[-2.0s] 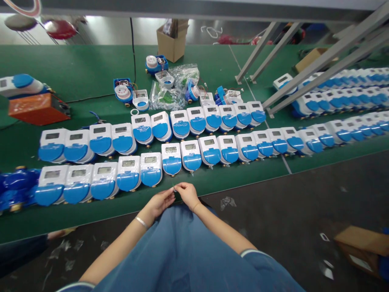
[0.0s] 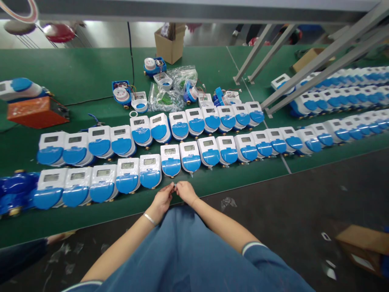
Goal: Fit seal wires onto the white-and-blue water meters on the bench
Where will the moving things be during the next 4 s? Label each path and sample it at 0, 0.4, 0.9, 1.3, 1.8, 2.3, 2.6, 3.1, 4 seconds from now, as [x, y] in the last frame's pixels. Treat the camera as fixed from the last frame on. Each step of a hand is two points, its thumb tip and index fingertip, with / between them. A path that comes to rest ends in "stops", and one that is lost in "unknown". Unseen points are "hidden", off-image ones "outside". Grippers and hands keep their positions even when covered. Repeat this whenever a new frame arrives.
thin green seal wire: hidden hidden hidden hidden hidden hidden hidden [163, 135] [199, 127]
left hand: [174, 183]/[173, 185] [174, 181]/[173, 184] [174, 179]/[173, 182] [174, 177]/[173, 180] [178, 187]/[178, 186] [174, 152]/[173, 151] [173, 153]/[172, 148] [163, 133]/[161, 136] [194, 149]/[193, 151]
right hand: [174, 186]/[176, 189] [177, 180]/[177, 187] [178, 177]/[177, 185] [176, 179]/[176, 184] [184, 166]/[184, 161] [191, 147]/[191, 148] [191, 153]/[192, 151] [195, 145]/[194, 140] [202, 124]/[201, 127]

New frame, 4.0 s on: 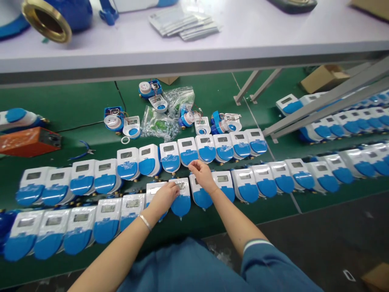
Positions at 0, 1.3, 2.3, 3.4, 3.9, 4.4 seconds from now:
thin green seal wire: [187, 168] hidden [114, 220] [119, 263] [127, 247] [130, 241]
small clear plastic seal: [179, 187] hidden hidden [113, 262] [122, 250] hidden

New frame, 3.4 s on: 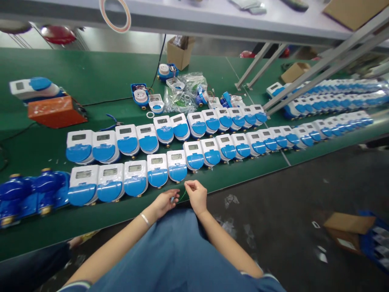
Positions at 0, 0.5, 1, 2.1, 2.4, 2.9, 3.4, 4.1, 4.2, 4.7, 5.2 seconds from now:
small clear plastic seal: [172, 200] [175, 192] hidden hidden hidden [174, 197] [174, 197] [176, 198] [179, 197] [179, 194] [178, 194]
left hand: [178, 191]/[179, 191] [179, 186]/[180, 183] [183, 181]/[180, 181] [174, 195]/[173, 193] [176, 196]/[174, 195] [173, 195]/[176, 195] [174, 195]/[176, 195] [177, 196]/[177, 195] [178, 196]/[178, 196] [178, 193]/[177, 194] [180, 193]/[179, 194]
right hand: [187, 183]/[186, 184] [185, 185]/[182, 186] [181, 182]/[182, 184] [184, 188]/[187, 189] [183, 189]/[187, 189] [183, 188]/[185, 189] [183, 188]/[185, 189] [183, 187]/[181, 191] [181, 189]/[179, 192] [182, 195]/[182, 199] [179, 193]/[179, 199]

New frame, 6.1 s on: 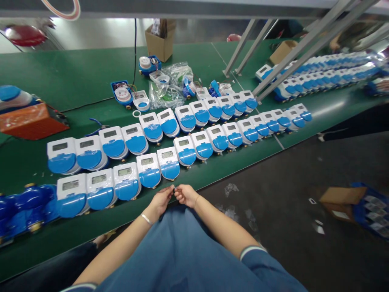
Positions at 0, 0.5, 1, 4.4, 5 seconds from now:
thin green seal wire: hidden hidden hidden [170, 183] [151, 197]
left hand: [175, 185]/[173, 187] [174, 184]/[173, 186] [174, 182]/[173, 185] [149, 204]/[157, 205] [152, 191]/[153, 188]
right hand: [177, 186]/[176, 193] [177, 185]/[177, 190] [176, 185]/[177, 188] [176, 177]/[173, 172] [156, 190]/[155, 191]

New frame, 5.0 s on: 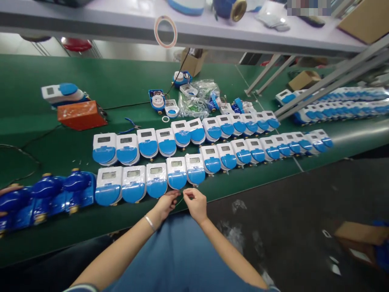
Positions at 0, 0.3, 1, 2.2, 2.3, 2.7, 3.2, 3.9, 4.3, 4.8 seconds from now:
thin green seal wire: [181, 199] [180, 197] [178, 194] [180, 211] [180, 211] [181, 207] [183, 204] stops
small clear plastic seal: hidden hidden hidden [168, 197] [170, 198] [173, 197] [172, 198] [174, 206] stops
left hand: [179, 194]/[179, 191] [179, 193]/[179, 192] [179, 191]/[176, 189] [170, 199]/[174, 197] [169, 197]/[173, 195] [172, 199]/[175, 197] [171, 195]/[177, 195] [173, 205]/[174, 199] stops
right hand: [186, 193]/[184, 194] [185, 194]/[182, 196] [182, 191]/[181, 194] [185, 206]/[186, 204] [186, 204]/[187, 203] [188, 200]/[189, 200] [187, 200]/[189, 199] [184, 199]/[186, 198] stops

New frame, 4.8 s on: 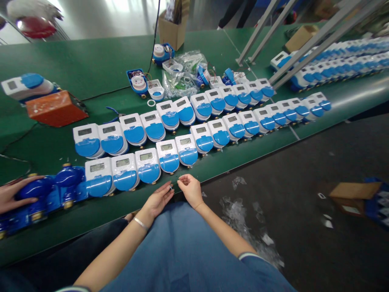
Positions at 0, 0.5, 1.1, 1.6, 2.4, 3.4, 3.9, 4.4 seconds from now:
left hand: [169, 188]/[169, 182] [171, 189]/[169, 183] [170, 185]/[170, 181] [172, 185]/[172, 181] [171, 185]/[172, 182] [172, 185]/[171, 182] [175, 188]/[175, 185] [177, 188]/[175, 189]
right hand: [179, 181]/[179, 180] [179, 181]/[180, 180] [180, 181]/[181, 178] [173, 186]/[175, 188] [181, 179]/[185, 176] [180, 181]/[184, 176] [179, 181]/[178, 180] [179, 182]/[178, 178]

